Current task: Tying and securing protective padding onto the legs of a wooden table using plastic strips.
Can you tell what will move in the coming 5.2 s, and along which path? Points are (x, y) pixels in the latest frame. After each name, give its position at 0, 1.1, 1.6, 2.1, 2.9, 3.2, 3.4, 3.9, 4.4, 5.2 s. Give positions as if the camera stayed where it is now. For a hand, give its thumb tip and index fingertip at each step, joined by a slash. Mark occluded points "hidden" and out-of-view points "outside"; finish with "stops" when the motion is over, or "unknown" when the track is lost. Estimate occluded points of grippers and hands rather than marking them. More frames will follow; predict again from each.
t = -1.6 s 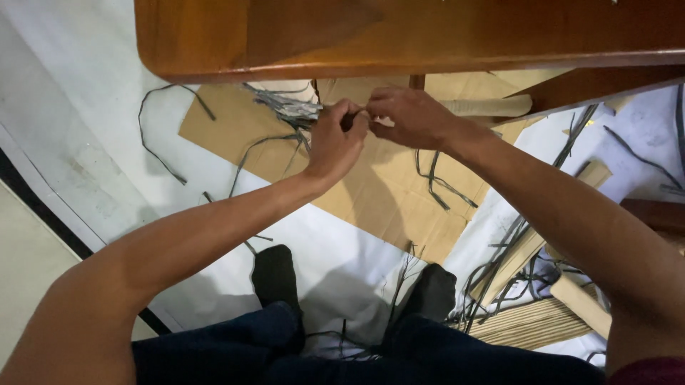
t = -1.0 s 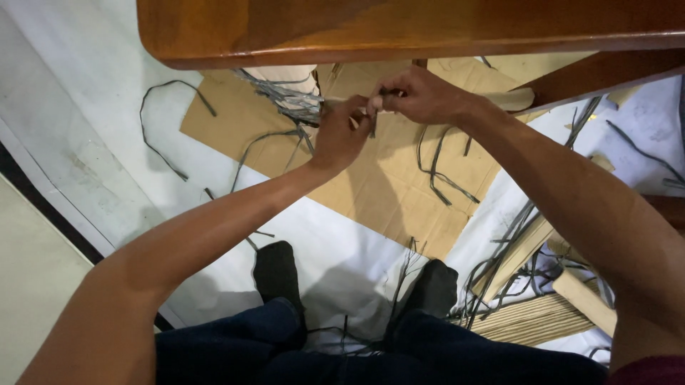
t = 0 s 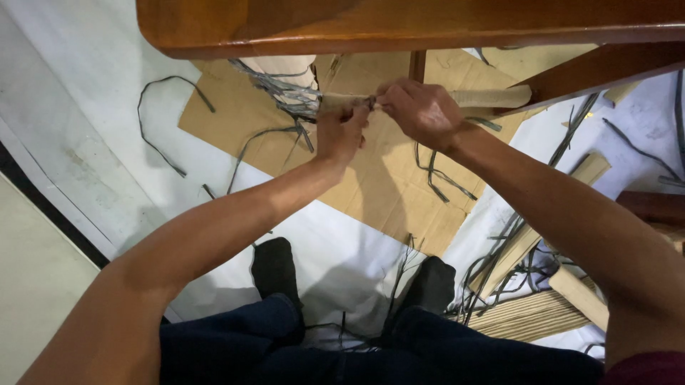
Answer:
left hand: (366, 109)/(366, 124) (371, 126)/(366, 119) (371, 97)/(371, 93) (373, 102)/(370, 98) (373, 99)/(369, 98) (372, 98)/(368, 97) (368, 97)/(366, 96) (371, 107)/(369, 98) (371, 100)/(364, 99) (363, 94)/(360, 90)
right hand: (384, 103)/(388, 98) (377, 125)/(375, 116) (383, 118)/(384, 110) (385, 102)/(389, 100) (383, 97)/(383, 102) (379, 101)/(378, 99) (380, 104)/(376, 105) (383, 100)/(378, 105) (380, 102)/(380, 104) (380, 125)/(382, 125)

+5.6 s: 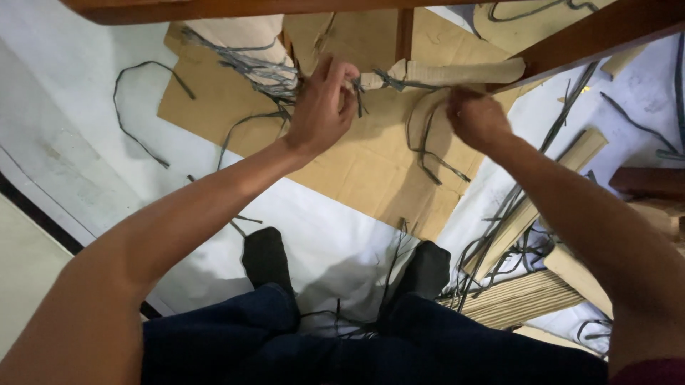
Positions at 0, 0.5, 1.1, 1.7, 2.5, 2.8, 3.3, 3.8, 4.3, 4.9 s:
dark gray plastic strip: (358, 89) (343, 100) stops
dark gray plastic strip: (420, 151) (420, 151) (414, 152) (386, 125) (426, 77) (334, 42) (328, 91) (329, 102) (330, 100) hidden
left hand: (350, 91)/(351, 74) (305, 179)/(317, 169) (285, 159)/(295, 147) (299, 156)/(315, 136) (300, 144)/(305, 100) (305, 149)/(307, 110) (354, 141)/(351, 112) (332, 121)/(335, 115) (328, 121)/(329, 122) (354, 101)/(348, 97)
right hand: (449, 113)/(453, 107) (441, 116)/(438, 106) (436, 127)/(423, 112) (388, 93)/(386, 93) outside (354, 24)/(362, 17) (335, 57)/(332, 59) (337, 68)/(345, 52) (326, 70)/(331, 69) (336, 133)/(341, 124)

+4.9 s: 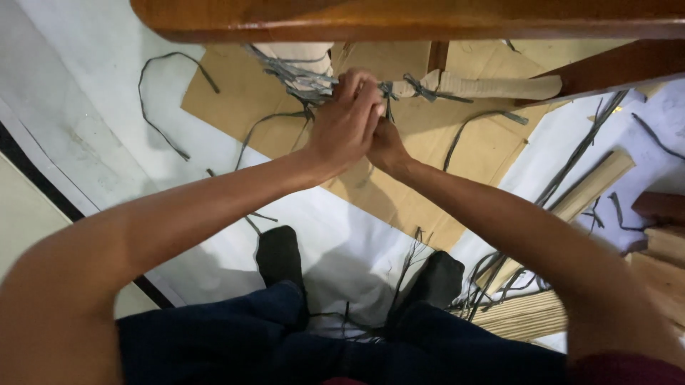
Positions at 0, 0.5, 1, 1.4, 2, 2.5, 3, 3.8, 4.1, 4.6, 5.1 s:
left hand: (381, 104)/(374, 99) (394, 86)/(388, 81) (393, 78)/(384, 76) (364, 119)/(361, 114) (356, 146)/(351, 143) (354, 135)/(353, 130) (353, 117)/(355, 96) (349, 120)/(349, 122) (355, 111)/(361, 90) (361, 88)/(364, 112) (349, 110)/(349, 124)
right hand: (354, 135)/(359, 125) (375, 115)/(373, 107) (384, 126)/(387, 120) (390, 78)/(392, 75) (366, 74)/(370, 68) (356, 76)/(356, 74) (365, 103)/(365, 97) (370, 98)/(367, 100) (368, 104)/(364, 103) (377, 98)/(376, 92) (375, 85)/(379, 78)

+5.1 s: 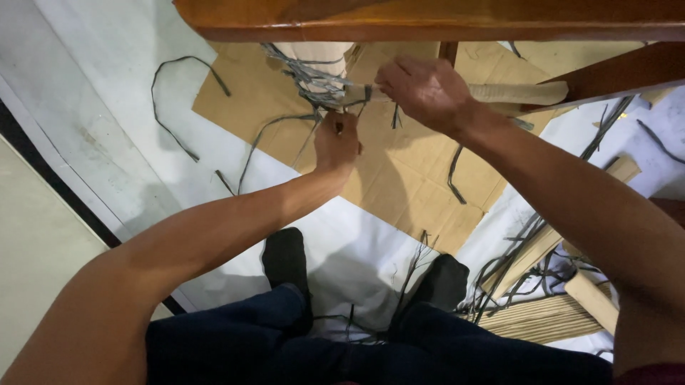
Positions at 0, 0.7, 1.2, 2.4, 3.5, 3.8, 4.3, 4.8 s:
dark gray plastic strip: (367, 94) (368, 93) (372, 89) (373, 95) (375, 80) (375, 82) (371, 86) (372, 93)
left hand: (355, 113)/(355, 127) (358, 134)/(348, 141) (371, 132)/(368, 96) (364, 119)/(374, 82) (357, 133)/(367, 78) (357, 132)/(369, 75) (359, 113)/(366, 79) (373, 99)/(368, 87)
right hand: (382, 88)/(387, 82) (390, 77)/(390, 67) (380, 106)/(380, 100) (380, 113)/(387, 108) (379, 70)/(387, 66) (379, 72)/(384, 74) (375, 81)/(375, 82) (380, 92)/(381, 90)

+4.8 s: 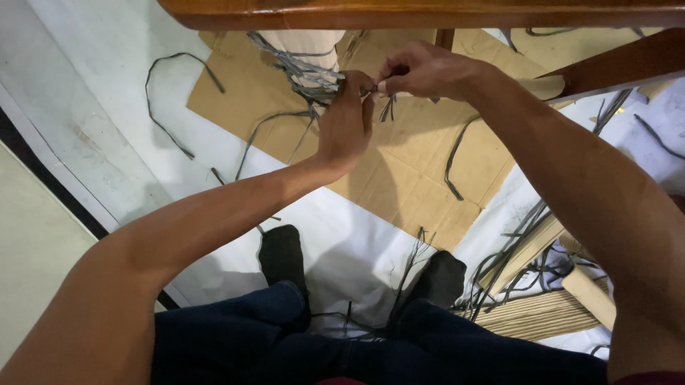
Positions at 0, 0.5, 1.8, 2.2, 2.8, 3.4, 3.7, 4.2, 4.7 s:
dark gray plastic strip: (371, 90) (372, 84) (375, 90) (400, 72) stops
dark gray plastic strip: (463, 130) (463, 130) (463, 130) (463, 130) (515, 134) (601, 83) (560, 86) (584, 75) (648, 48)
left hand: (373, 96)/(368, 83) (372, 100)/(364, 86) (369, 125)/(363, 110) (345, 147)/(343, 138) (376, 149)/(378, 142) (466, 80)/(473, 69) (474, 77)/(460, 59) (467, 55)/(463, 52) (468, 83)/(466, 79)
right hand: (380, 88)/(381, 87) (378, 86)/(380, 86) (389, 49)/(396, 43) (471, 130)/(475, 122) (467, 153)/(460, 139) (464, 109)/(459, 107) (459, 100)/(451, 97) (468, 110)/(453, 114) (495, 72)/(484, 83)

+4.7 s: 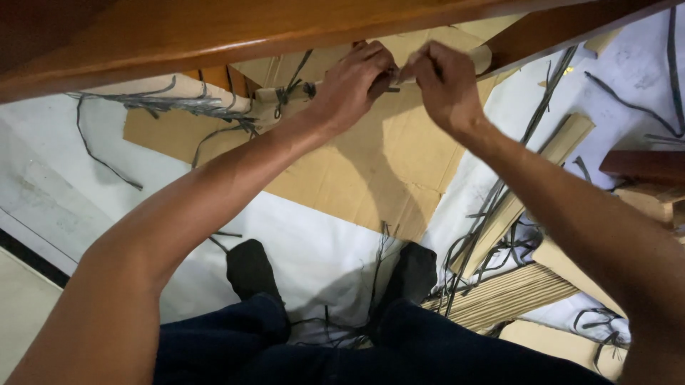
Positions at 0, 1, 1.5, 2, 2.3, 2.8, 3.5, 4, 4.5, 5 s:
left hand: (394, 76)/(392, 71) (379, 61)/(397, 32) (390, 70)/(398, 36) (388, 40)/(374, 41) (400, 52)/(390, 44) (415, 68)/(406, 60) (393, 72)/(398, 55) (375, 63)/(391, 55) (387, 50)/(385, 50) (377, 51)/(378, 48)
right hand: (420, 59)/(413, 72) (408, 101)/(399, 113) (388, 95)/(383, 98) (406, 104)/(403, 101) (408, 81)/(412, 78) (408, 73)/(399, 71) (397, 74)/(402, 73) (400, 71)/(408, 64) (402, 82)/(407, 79) (413, 83)/(415, 80)

